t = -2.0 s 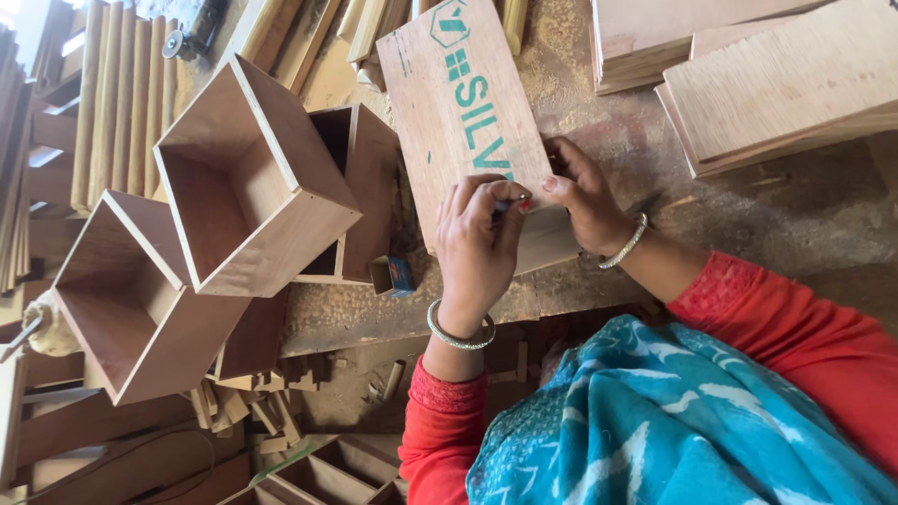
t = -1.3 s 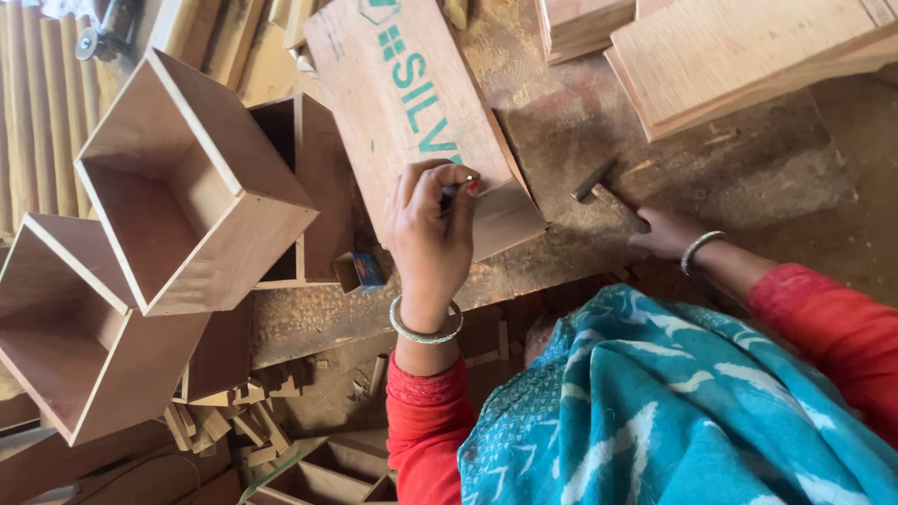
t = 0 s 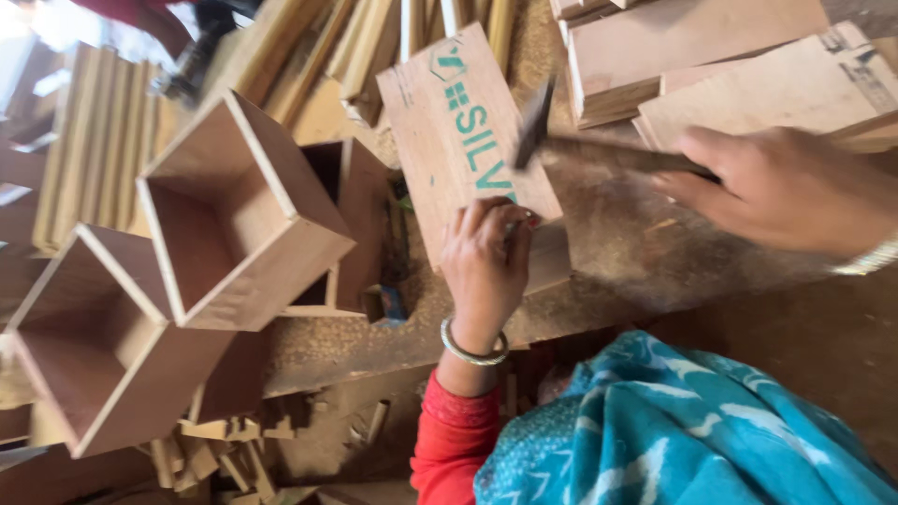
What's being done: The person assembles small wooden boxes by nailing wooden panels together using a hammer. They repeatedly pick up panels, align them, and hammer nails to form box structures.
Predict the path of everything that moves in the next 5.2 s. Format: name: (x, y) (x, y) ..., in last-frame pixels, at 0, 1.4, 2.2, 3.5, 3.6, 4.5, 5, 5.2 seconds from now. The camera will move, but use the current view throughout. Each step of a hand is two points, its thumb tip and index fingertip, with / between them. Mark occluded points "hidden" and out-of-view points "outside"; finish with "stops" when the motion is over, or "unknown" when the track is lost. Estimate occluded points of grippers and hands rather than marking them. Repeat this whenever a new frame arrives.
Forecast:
plywood box frame with green SILVER print: (470, 154) (470, 149) (469, 151) (469, 150) (469, 150) (471, 145) (477, 137) (484, 139)
hammer with wooden handle: (606, 154) (563, 146) (565, 147) (568, 144) (568, 143) (567, 154) (594, 174) (589, 179)
left hand: (526, 217)/(525, 212) (423, 198)/(434, 181) (423, 200)/(434, 180) (425, 201)/(435, 181) (425, 199)/(436, 183) (538, 219)/(514, 190) (524, 219)/(506, 194) (524, 217)/(504, 195)
right hand: (664, 192)/(687, 174) (541, 177)/(533, 152) (543, 177)/(534, 155) (544, 175)/(538, 156) (543, 175)/(537, 156) (543, 182)/(539, 159) (578, 225)/(571, 208) (581, 229)/(574, 214)

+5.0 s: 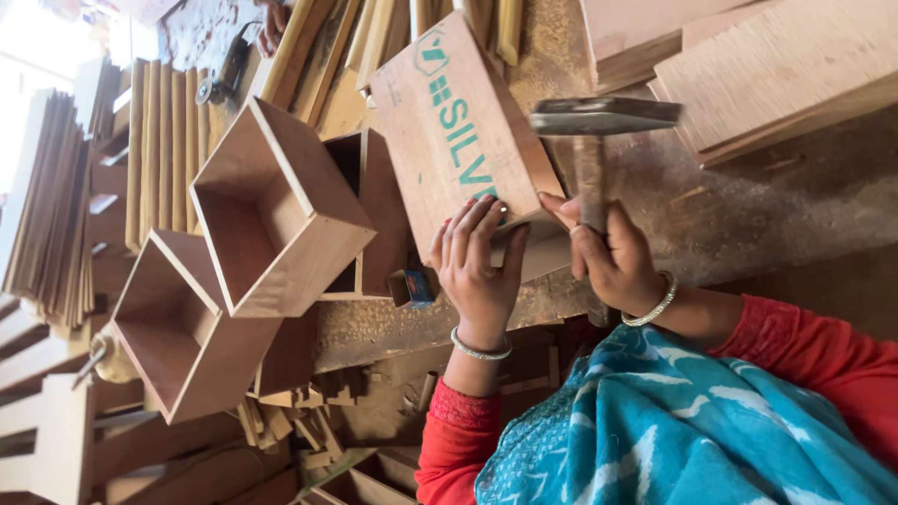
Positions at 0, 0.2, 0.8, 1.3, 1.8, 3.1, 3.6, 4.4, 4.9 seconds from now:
plywood box frame with green SILVER print: (466, 147) (472, 148) (464, 144) (458, 144) (462, 155) (462, 154) (462, 151) (496, 139) (496, 139)
hammer with wooden handle: (591, 175) (589, 178) (585, 216) (617, 166) (611, 108) (670, 71) (600, 182) (726, 212) (722, 230)
left hand: (520, 226)/(498, 204) (520, 225)/(496, 205) (514, 226)/(491, 206) (521, 225)/(482, 198) (528, 230)/(473, 193) (526, 229)/(470, 196) (530, 224)/(453, 194) (465, 228)/(459, 219) (482, 214)/(476, 215)
right hand: (577, 228)/(569, 211) (583, 230)/(576, 215) (591, 250)/(591, 246) (641, 210)/(644, 201) (660, 160)/(679, 132) (658, 201)/(661, 162) (657, 203)/(671, 168) (727, 234)/(729, 264) (721, 258)/(722, 292)

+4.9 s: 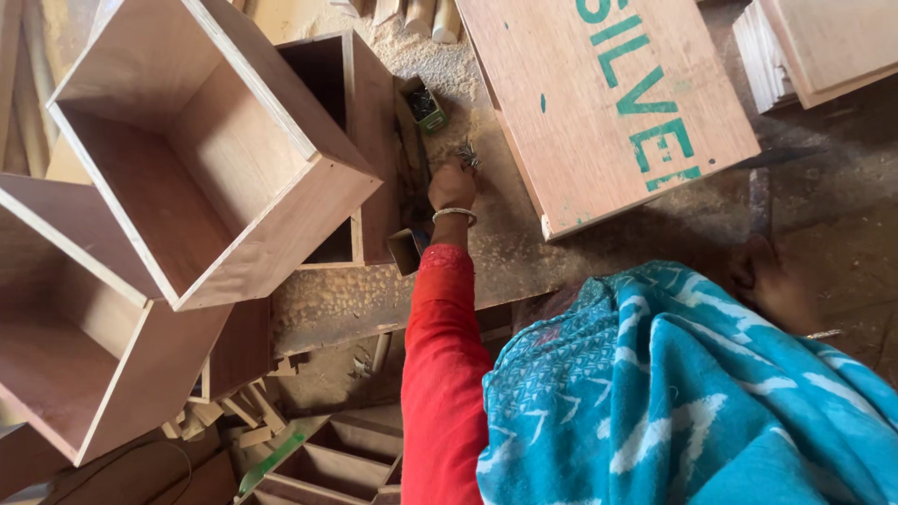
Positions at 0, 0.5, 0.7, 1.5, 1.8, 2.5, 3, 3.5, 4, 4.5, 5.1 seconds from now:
plywood box frame with green SILVER print: (606, 98) (606, 98) (606, 98) (561, 108) (565, 107) (573, 103) (567, 88) stops
hammer with wooden handle: (759, 210) (757, 214) (749, 209) (877, 168) (833, 303) hidden (798, 496) (757, 398) (696, 367) (675, 395) hidden
small metal nail: hidden hidden hidden (523, 238) (538, 244) hidden hidden (541, 219) (541, 219) (541, 219) hidden
left hand: (471, 168)/(462, 168) (445, 155)/(449, 148) (472, 206)/(469, 203) (527, 241)/(528, 233) (533, 247)/(537, 237) (535, 243)/(532, 231) (529, 161)/(531, 128) (531, 166)/(533, 134) stops
right hand: (754, 241)/(749, 276) (739, 234)/(736, 262) (725, 217)/(723, 242) (794, 169)/(789, 187) (740, 198)/(762, 178) (715, 238)/(737, 205) (724, 239)/(753, 203) (720, 227)/(746, 190) (711, 239)/(719, 197) (713, 235)/(702, 193) (704, 222)/(715, 175)

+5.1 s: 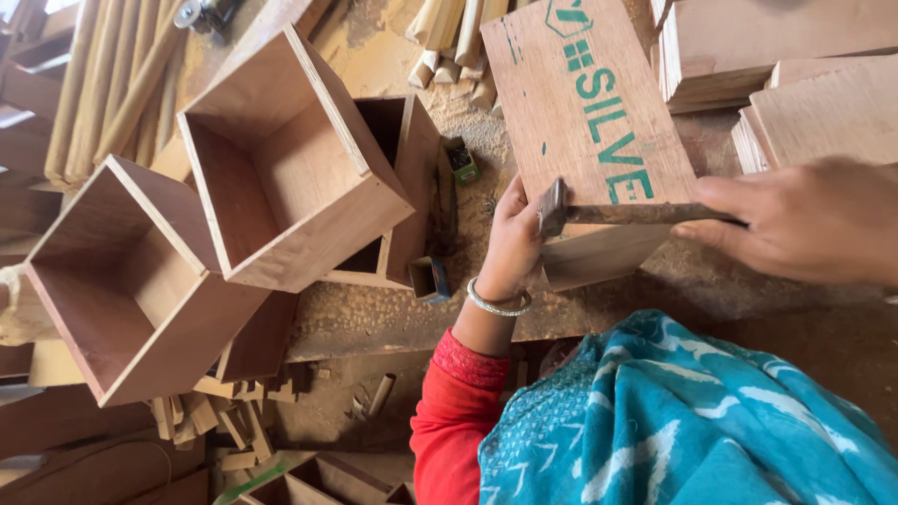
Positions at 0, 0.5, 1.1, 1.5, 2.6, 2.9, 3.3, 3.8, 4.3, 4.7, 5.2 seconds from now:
plywood box frame with green SILVER print: (586, 140) (584, 141) (584, 140) (585, 140) (567, 149) (529, 179) (491, 192) (663, 145) (651, 134) (615, 128) (648, 109)
hammer with wooden handle: (631, 213) (698, 171) (642, 229) (681, 227) (792, 166) (743, 255) (746, 278) stops
left hand: (552, 189)/(559, 165) (549, 190)/(551, 162) (550, 189)/(553, 168) (552, 183)/(554, 162) (510, 186)/(522, 185) (442, 218)/(413, 177) (417, 215)/(395, 195) (463, 208)/(506, 204) (547, 217)/(553, 216) (497, 225)/(492, 218) (504, 219)/(499, 215)
right hand: (693, 245)/(705, 211) (703, 243)/(710, 204) (712, 240)/(702, 206) (696, 241)/(726, 207) (767, 204)/(767, 235) (705, 254)/(724, 250) (607, 237)/(596, 246) outside (636, 166)/(647, 136) (565, 205)/(582, 166) (580, 211)/(596, 172)

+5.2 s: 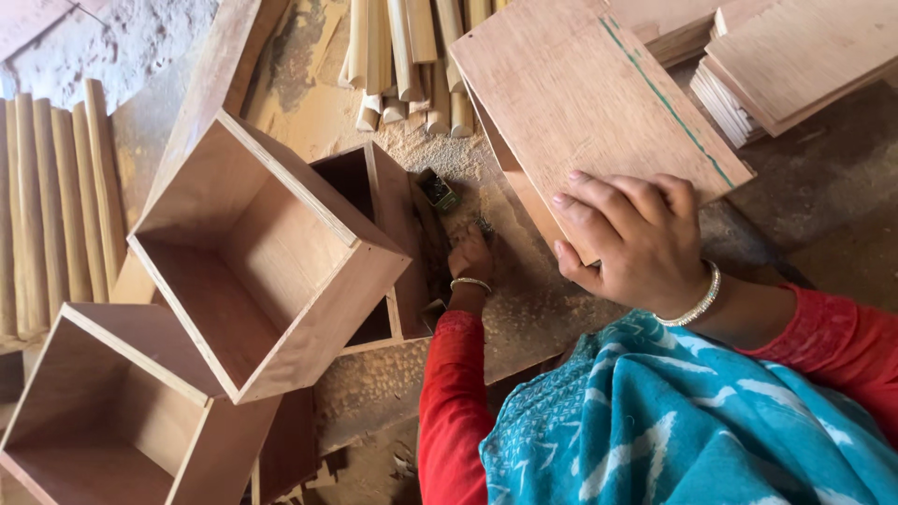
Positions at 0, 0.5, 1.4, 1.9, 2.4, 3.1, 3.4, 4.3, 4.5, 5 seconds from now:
plywood box frame with green SILVER print: (596, 126) (599, 130) (606, 132) (609, 140) (590, 152) (576, 143) (574, 146) (585, 147) (580, 149) (575, 153)
hammer with wooden handle: (758, 241) (758, 241) (758, 241) (758, 241) (718, 231) (709, 225) (753, 186) (679, 209) (679, 201) (667, 99)
small metal nail: hidden hidden hidden (481, 235) (558, 234) (561, 238) (564, 241) (575, 247) (574, 249) (565, 250)
left hand: (481, 236)/(476, 233) (491, 234)/(475, 229) (466, 271)/(471, 267) (493, 243)/(487, 235) (563, 238)/(561, 231) (561, 244)/(559, 238) (562, 247)/(562, 239) (571, 251)/(569, 241) (569, 250)/(572, 244) (559, 251)/(564, 245)
right hand: (558, 241)/(561, 197) (558, 238)/(561, 195) (557, 245)/(563, 197) (567, 282)/(566, 221) (706, 259)/(724, 219) (708, 253)/(719, 239) (745, 238)/(767, 222) (735, 238)/(735, 208) (740, 237)/(738, 197) (667, 186)/(696, 160)

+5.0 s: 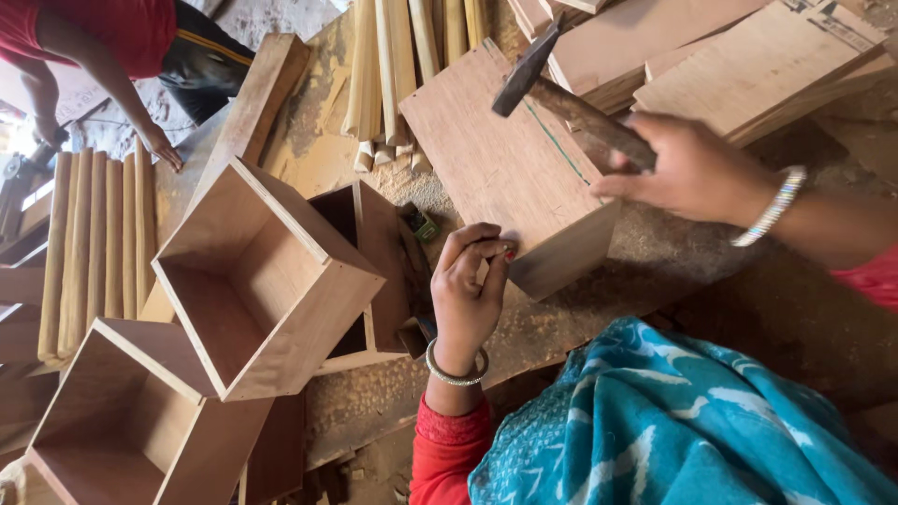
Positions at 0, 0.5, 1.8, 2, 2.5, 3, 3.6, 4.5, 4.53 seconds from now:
hammer with wooden handle: (582, 119) (601, 147) (613, 140) (613, 135) (619, 136) stops
left hand: (503, 252)/(505, 245) (480, 210)/(475, 190) (504, 216)/(487, 182) (505, 212)/(489, 179) (511, 214)/(495, 179) stops
right hand: (596, 192)/(621, 170) (592, 189)/(590, 171) (600, 175)/(598, 154) (603, 172)/(605, 149) (610, 173)/(611, 149) (614, 176)/(615, 153) (613, 178)/(612, 157) stops

